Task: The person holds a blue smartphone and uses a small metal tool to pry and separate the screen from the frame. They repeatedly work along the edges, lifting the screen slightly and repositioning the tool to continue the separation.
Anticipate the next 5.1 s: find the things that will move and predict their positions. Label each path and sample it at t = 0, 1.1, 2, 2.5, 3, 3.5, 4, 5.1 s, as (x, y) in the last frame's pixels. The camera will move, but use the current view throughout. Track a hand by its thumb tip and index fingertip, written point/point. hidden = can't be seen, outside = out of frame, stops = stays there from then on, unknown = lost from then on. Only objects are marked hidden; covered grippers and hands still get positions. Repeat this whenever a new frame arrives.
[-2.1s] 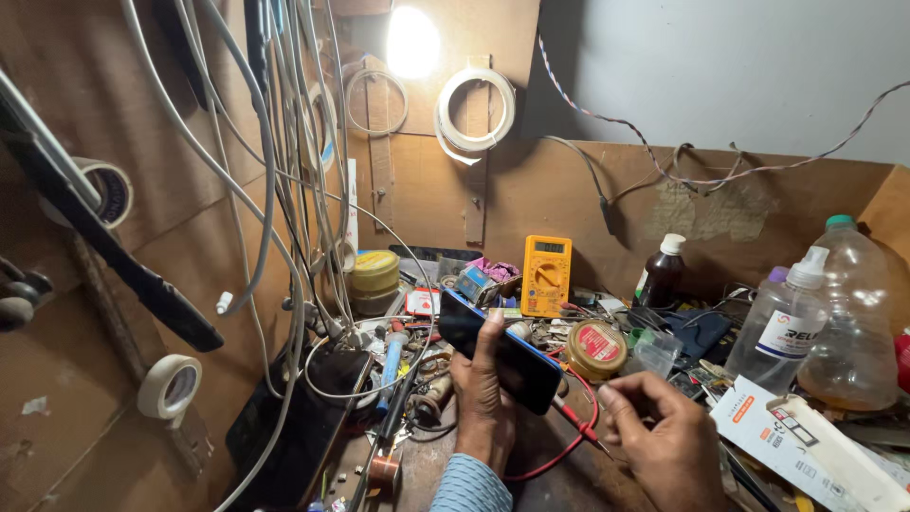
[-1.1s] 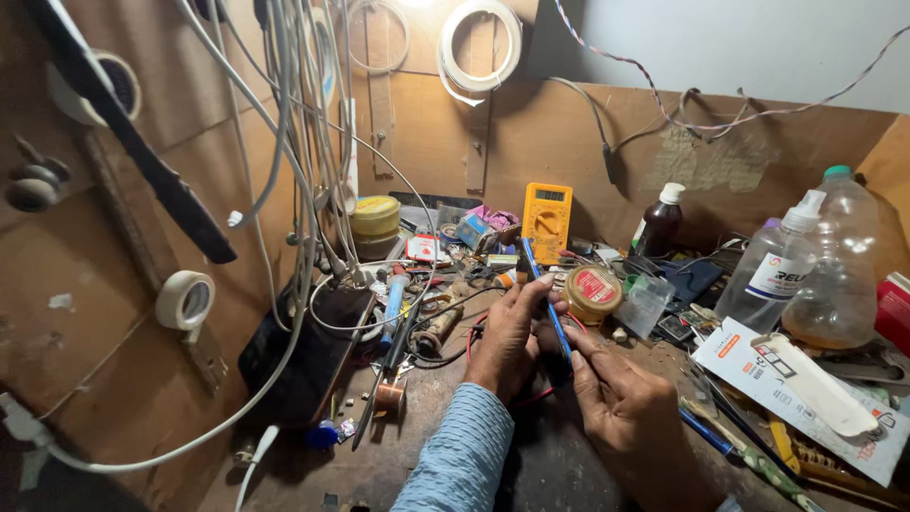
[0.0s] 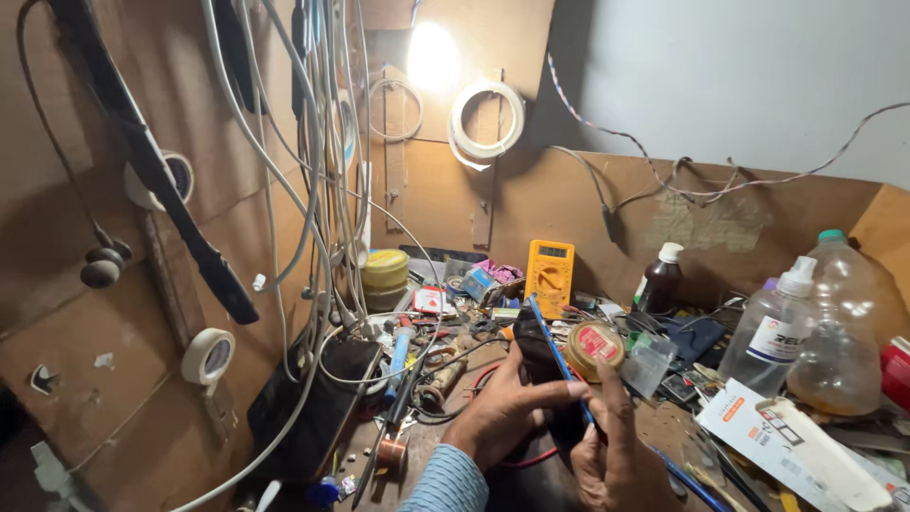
left hand: (573, 393)/(567, 335) (579, 407)/(543, 339) (589, 415)/(535, 329) (586, 413)/(535, 335) (591, 414)/(542, 334) (591, 414)/(527, 343) (591, 417)/(562, 331) (596, 422)/(539, 337)
right hand: (593, 433)/(614, 372) (593, 403)/(593, 363) (574, 365)/(580, 349) (571, 364)/(578, 346) (575, 352)/(580, 340) (573, 342)/(576, 329) (573, 333)/(574, 327) (568, 323)/(573, 322)

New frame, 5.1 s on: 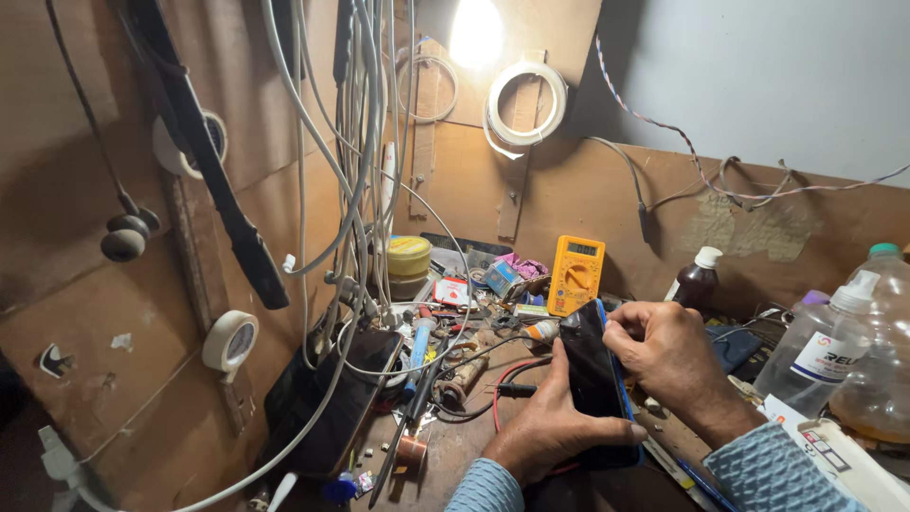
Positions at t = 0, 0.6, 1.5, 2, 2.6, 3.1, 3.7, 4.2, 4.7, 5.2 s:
blue smartphone: (599, 383) (599, 384) (599, 389) (596, 379) (601, 376) (613, 390) (610, 390) (611, 392) (613, 396) (618, 403)
left hand: (639, 434)/(571, 338) (640, 436)/(595, 329) (640, 437)/(597, 336) (625, 406)/(603, 340) (621, 399)/(611, 355) (637, 419)/(625, 380) (626, 423)/(586, 357) (624, 425)/(575, 352) (626, 405)/(577, 334) (651, 415)/(594, 339)
right hand: (605, 325)/(609, 324) (609, 324)/(606, 294) (601, 319)/(600, 301) (643, 395)/(627, 386) (636, 430)/(612, 413) (658, 436)/(624, 431) (642, 438)/(620, 417) (646, 441)/(625, 417) (655, 441)/(629, 412) (681, 368)/(648, 361)

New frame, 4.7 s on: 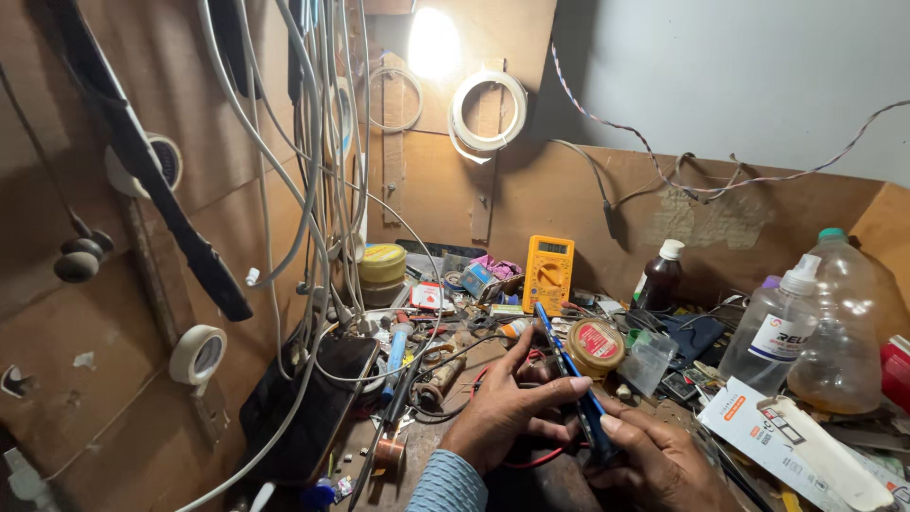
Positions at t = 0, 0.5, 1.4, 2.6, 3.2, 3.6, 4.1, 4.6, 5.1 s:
blue smartphone: (572, 381) (574, 386) (584, 392) (617, 383) (619, 390) stops
white and yellow cutter with metal blade: (646, 455) (646, 455) (646, 455) (646, 455) (646, 455) (646, 455) (622, 428) (681, 396) (685, 386)
left hand: (576, 387)/(538, 326) (601, 395)/(552, 329) (605, 413)/(572, 345) (620, 444)/(594, 316) (623, 449)/(597, 315) (629, 453)/(597, 312) (614, 463)/(591, 292) (629, 455)/(611, 301) (632, 447)/(611, 300)
right hand: (611, 421)/(592, 397) (630, 350)/(603, 347) (588, 322)/(583, 298) (677, 353)/(651, 341) (678, 349)/(653, 350) (700, 352)/(670, 354) (619, 433)/(627, 415) (701, 369)/(688, 362) (692, 365)/(678, 358)

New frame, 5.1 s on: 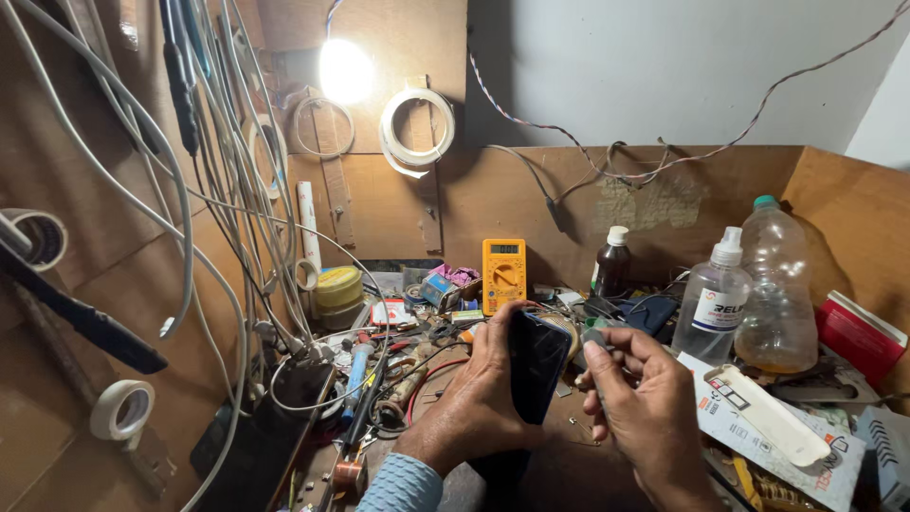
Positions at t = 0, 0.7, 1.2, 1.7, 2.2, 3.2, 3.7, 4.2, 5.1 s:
blue smartphone: (529, 387) (528, 387) (529, 388) (524, 387) (524, 387) (532, 398) (523, 403) (497, 378) (503, 394)
white and yellow cutter with metal blade: (606, 367) (590, 354) (580, 345) (570, 337) (571, 347) (586, 370) (621, 395) (600, 452) (596, 441)
left hand: (545, 432)/(517, 297) (541, 439)/(504, 303) (542, 432)/(498, 303) (541, 429)/(490, 312) (545, 425)/(490, 313) (549, 441)/(496, 322) (539, 444)/(481, 325) (508, 371)/(497, 348) (474, 352)/(507, 359)
right hand: (591, 349)/(584, 343) (574, 347)/(575, 345) (572, 341)/(580, 345) (569, 334)/(573, 335) (567, 328)/(571, 324) (579, 344)/(581, 347) (592, 345)/(595, 356) (582, 409)/(588, 414) (566, 416)/(582, 407)

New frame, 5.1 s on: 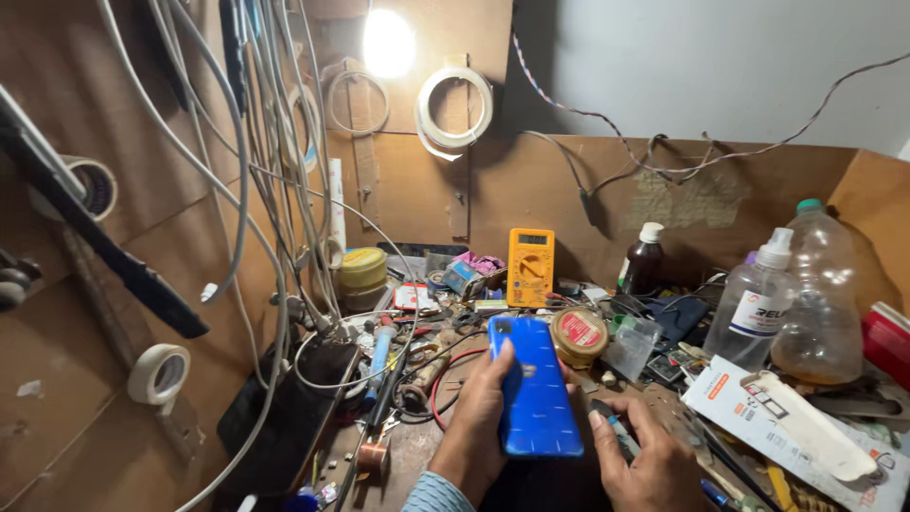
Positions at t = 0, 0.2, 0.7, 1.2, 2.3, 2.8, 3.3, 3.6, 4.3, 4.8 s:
blue smartphone: (533, 385) (536, 379) (534, 364) (526, 391) (528, 388) (526, 389) stops
white and yellow cutter with metal blade: (624, 439) (635, 435) (618, 405) (575, 414) (564, 404) (559, 406) (554, 410) (553, 419) (582, 436) (550, 413)
left hand: (506, 341)/(538, 350) (521, 342)/(522, 339) (505, 329)/(499, 302) (496, 317)/(503, 330) (498, 325)/(506, 324) (496, 321)/(505, 324) (492, 322)/(506, 331) (493, 323)/(507, 329) (497, 326)/(507, 329) (493, 325)/(498, 323)
right hand: (595, 412)/(611, 405) (611, 410)/(622, 403) (607, 403)/(608, 389) (565, 416)/(563, 405) (552, 396)/(560, 388) (549, 402)/(558, 397) (543, 407)/(555, 397) (535, 406)/(540, 402) (540, 398)/(545, 411) (526, 401)/(537, 392)

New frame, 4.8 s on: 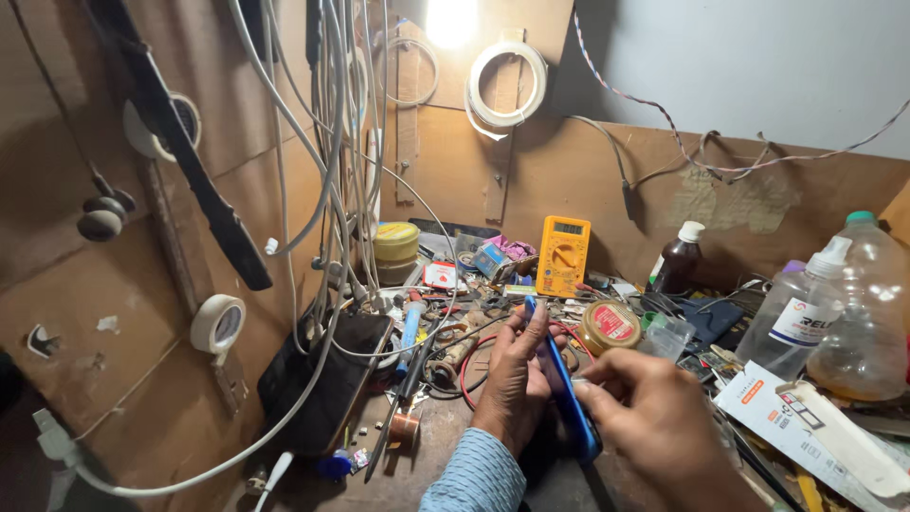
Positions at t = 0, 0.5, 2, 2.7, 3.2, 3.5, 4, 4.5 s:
blue smartphone: (563, 380) (568, 386) (572, 391) (580, 401) (578, 401) (576, 398) (594, 400) (591, 400)
white and yellow cutter with metal blade: (594, 398) (632, 442) (584, 391) (607, 390) (631, 420) (625, 406) (616, 384) (624, 385)
left hand: (537, 308)/(538, 307) (533, 310)/(532, 310) (520, 304)/(542, 315) (540, 311)/(563, 315) (542, 317)/(561, 328) stops
right hand: (571, 384)/(580, 376) (591, 395)/(594, 398) (569, 375)/(578, 384) (590, 373)/(602, 389) (589, 381)/(599, 398) (577, 380)/(593, 382) (599, 373)/(615, 366) (617, 375)/(632, 376)

